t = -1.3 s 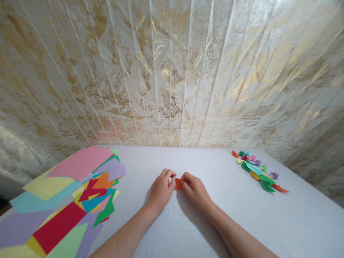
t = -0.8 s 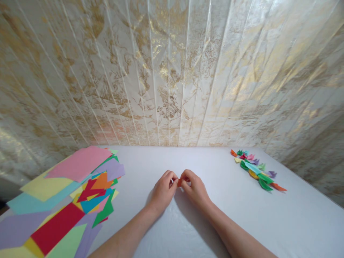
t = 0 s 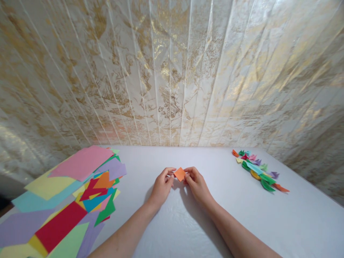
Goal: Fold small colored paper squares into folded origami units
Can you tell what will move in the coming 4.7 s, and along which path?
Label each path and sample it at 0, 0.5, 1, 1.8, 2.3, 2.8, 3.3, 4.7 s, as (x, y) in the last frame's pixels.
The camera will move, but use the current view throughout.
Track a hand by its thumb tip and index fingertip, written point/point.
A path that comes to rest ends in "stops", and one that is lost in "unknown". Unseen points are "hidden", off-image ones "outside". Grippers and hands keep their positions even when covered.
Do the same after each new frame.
left hand: (174, 176)/(176, 171) (176, 179)/(178, 172) (176, 180)/(178, 172) (174, 175)/(172, 180) (174, 173)/(170, 176) (175, 175)/(173, 174) (174, 175)/(174, 176) (181, 183)/(180, 186)
right hand: (186, 175)/(184, 174) (186, 176)/(184, 173) (186, 176)/(184, 173) (182, 179)/(180, 172) (187, 184)/(178, 174) (187, 181)/(180, 177) (188, 182)/(180, 176) (183, 177)/(185, 179)

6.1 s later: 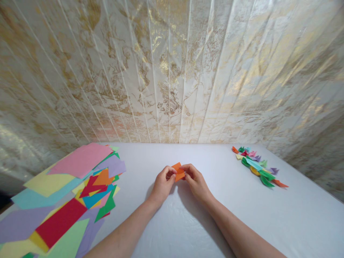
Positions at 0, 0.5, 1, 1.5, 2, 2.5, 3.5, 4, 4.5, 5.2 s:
small orange origami paper: (178, 171) (180, 171) (179, 174) (178, 173) (180, 173) (181, 173) (180, 173) (177, 177) (179, 178) (179, 179)
left hand: (175, 175)/(176, 174) (178, 175)/(173, 171) (174, 174)/(173, 169) (178, 174)/(177, 173) (181, 176)/(181, 176) (182, 175)/(180, 179) (183, 175)/(183, 184) (178, 174)/(178, 177) (179, 176)/(179, 180) (180, 176)/(180, 180)
right hand: (184, 174)/(180, 171) (182, 174)/(184, 172) (185, 177)/(177, 173) (181, 177)/(178, 178) (182, 172)/(185, 176) (183, 171)/(186, 175) (183, 170)/(185, 175) (181, 173)/(183, 178) stops

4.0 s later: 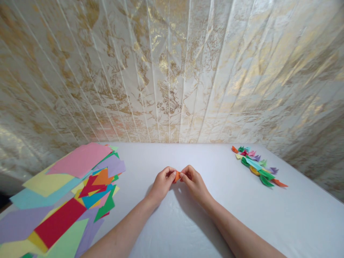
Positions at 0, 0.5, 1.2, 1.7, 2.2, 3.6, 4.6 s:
right hand: (181, 173)/(183, 178) (182, 174)/(183, 177) (182, 175)/(183, 178) (180, 173)/(182, 178) (181, 171)/(182, 178) (180, 174)/(183, 185) (180, 179)/(178, 175)

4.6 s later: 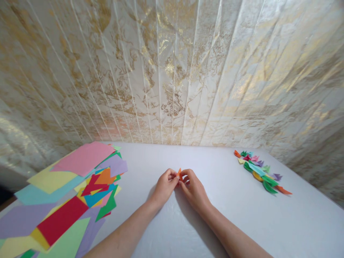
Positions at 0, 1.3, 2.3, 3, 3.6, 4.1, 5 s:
right hand: (182, 181)/(180, 178) (185, 174)/(184, 182) (185, 176)/(182, 181) (186, 181)/(178, 179) stops

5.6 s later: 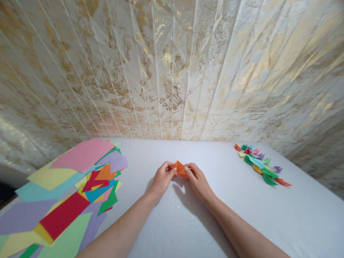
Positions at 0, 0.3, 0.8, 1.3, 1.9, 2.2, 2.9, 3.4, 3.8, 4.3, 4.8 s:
right hand: (186, 168)/(183, 172) (182, 174)/(180, 173) (182, 176)/(175, 172) (183, 175)/(175, 171) (184, 176)/(175, 173) (186, 177)/(176, 169) (184, 173)/(177, 171) (184, 171)/(179, 172) (186, 172)/(179, 171) (186, 174)/(178, 169) (189, 168)/(188, 165)

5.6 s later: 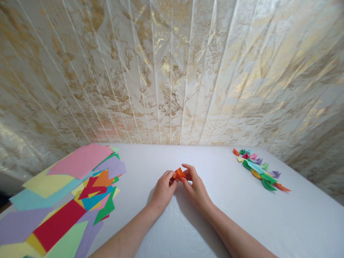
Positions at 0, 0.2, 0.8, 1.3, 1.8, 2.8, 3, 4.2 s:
small orange origami paper: (179, 174) (178, 174) (180, 175) (179, 176) (179, 178) (179, 179) (179, 182) (179, 182)
right hand: (184, 178)/(182, 168) (182, 177)/(181, 178) (182, 178)/(182, 181) (183, 182)/(184, 185) (181, 178)/(180, 182) stops

